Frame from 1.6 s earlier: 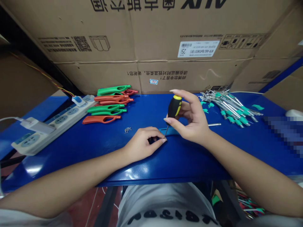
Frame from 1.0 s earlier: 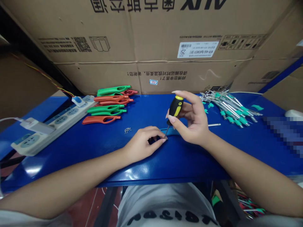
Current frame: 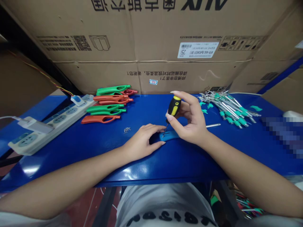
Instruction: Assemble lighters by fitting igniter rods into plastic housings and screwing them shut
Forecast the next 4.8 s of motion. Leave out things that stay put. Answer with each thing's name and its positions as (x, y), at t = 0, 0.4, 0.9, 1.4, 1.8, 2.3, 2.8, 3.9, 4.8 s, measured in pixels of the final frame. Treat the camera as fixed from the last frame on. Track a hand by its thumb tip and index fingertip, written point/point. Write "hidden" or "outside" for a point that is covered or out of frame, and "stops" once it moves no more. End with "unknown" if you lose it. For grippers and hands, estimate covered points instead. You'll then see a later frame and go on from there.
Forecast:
black and yellow screwdriver: (173, 108) (171, 110) (170, 112) (168, 110) (165, 111) (162, 111) (171, 113) (173, 110) (172, 113)
left hand: (165, 143)/(167, 132) (165, 143)/(167, 132) (165, 143)/(165, 137) stops
right hand: (168, 118)/(173, 92) (166, 121)/(172, 95) (166, 125)/(170, 98) (164, 122)/(165, 94) (165, 120)/(160, 96) (161, 111)/(152, 99) (161, 117)/(157, 102) (164, 109)/(162, 100) (161, 117)/(161, 103)

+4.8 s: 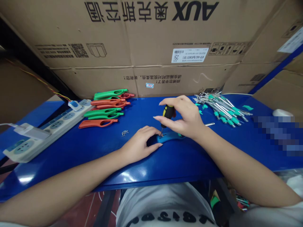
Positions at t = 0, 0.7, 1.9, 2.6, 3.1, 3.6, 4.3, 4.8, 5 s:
black and yellow screwdriver: (167, 115) (161, 113) (164, 114) (168, 113) (169, 117) (165, 117) (167, 112) (170, 114) (161, 114)
right hand: (157, 119)/(156, 106) (163, 109)/(150, 98) (163, 113)/(154, 103) (160, 114)/(158, 103) (159, 120)/(157, 111) (165, 113)/(156, 106) (161, 110)/(158, 104) (158, 117)/(158, 110) (165, 111)/(150, 103)

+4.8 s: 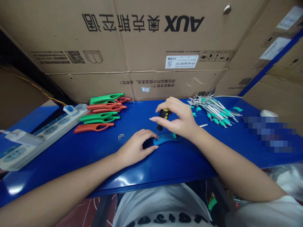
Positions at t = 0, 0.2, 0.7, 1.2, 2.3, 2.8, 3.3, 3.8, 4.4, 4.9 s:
black and yellow screwdriver: (163, 117) (155, 117) (153, 119) (154, 123) (153, 127) (155, 122) (154, 123) (157, 121) (159, 121) (193, 101)
blue lighter: (169, 137) (168, 138) (168, 138) (165, 140) (159, 143) (168, 138) (164, 140) (167, 137) (165, 139) (166, 134)
left hand: (158, 146)/(158, 141) (158, 147)/(158, 141) (158, 146)/(157, 142) (157, 146)/(157, 141) (157, 146)/(158, 139) (159, 146)/(157, 142) (158, 147)/(158, 142) (159, 147)/(158, 142) (158, 147)/(158, 141) (150, 144)/(155, 133)
right hand: (153, 120)/(153, 113) (158, 114)/(145, 107) (156, 115)/(143, 109) (151, 120)/(142, 117) (149, 128)/(141, 123) (153, 119)/(145, 113) (151, 121)/(141, 117) (158, 113)/(144, 111) (146, 122)/(150, 117) (189, 101)/(189, 99)

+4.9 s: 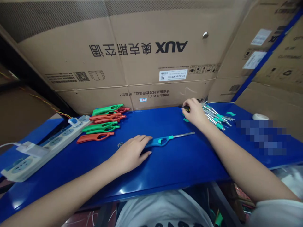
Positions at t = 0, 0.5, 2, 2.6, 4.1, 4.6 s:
black and yellow screwdriver: (187, 108) (190, 113) (191, 110) hidden (195, 119) (195, 119)
blue lighter: (162, 141) (151, 125) (150, 110) stops
green lighter housing half: (107, 110) (107, 110) (107, 109) (131, 111) (154, 136) (155, 134)
green lighter housing half: (107, 108) (107, 108) (107, 108) (131, 110) (154, 132) (160, 146)
left hand: (148, 151)/(152, 140) (140, 129)/(145, 123) (120, 107)/(116, 108) (140, 115)/(138, 116) (146, 141)/(143, 137) (146, 140)/(143, 135)
right hand: (183, 108)/(182, 107) (189, 117)/(188, 113) (188, 112)/(189, 113) (177, 113)/(177, 116) (165, 134)/(169, 133) (169, 140)/(176, 139)

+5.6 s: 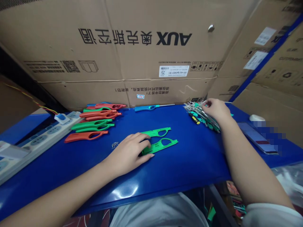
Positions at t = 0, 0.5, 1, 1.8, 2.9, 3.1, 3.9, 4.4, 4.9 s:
green lighter housing half: (159, 146) (160, 147) (161, 147) (150, 144) stops
metal igniter rod with wires: hidden (207, 107) (206, 102) (171, 113) (156, 138) (156, 138) (156, 138) (156, 138) (158, 135)
left hand: (153, 155)/(149, 150) (152, 154)/(152, 147) (151, 149)/(152, 145) (139, 151)/(141, 148) (150, 142)/(151, 139) (149, 143)/(151, 141) (150, 141)/(151, 140) (150, 142)/(151, 142) (151, 144)/(152, 135)
right hand: (203, 108)/(203, 107) (205, 112)/(206, 110) (205, 105)/(205, 106) (175, 117)/(175, 116) (158, 141)/(155, 143) (157, 141)/(155, 142) (157, 140)/(155, 138) (157, 141)/(155, 139) (159, 139)/(160, 137)

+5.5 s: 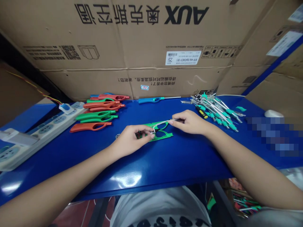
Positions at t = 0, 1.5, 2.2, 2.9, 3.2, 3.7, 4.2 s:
metal igniter rod with wires: (171, 120) (172, 132) (173, 135) stops
right hand: (168, 122)/(182, 125) (175, 134)/(175, 133) (177, 133)/(177, 137) (178, 132)/(180, 138) (178, 135)/(178, 139) (170, 136)/(177, 135) (168, 141)/(167, 137)

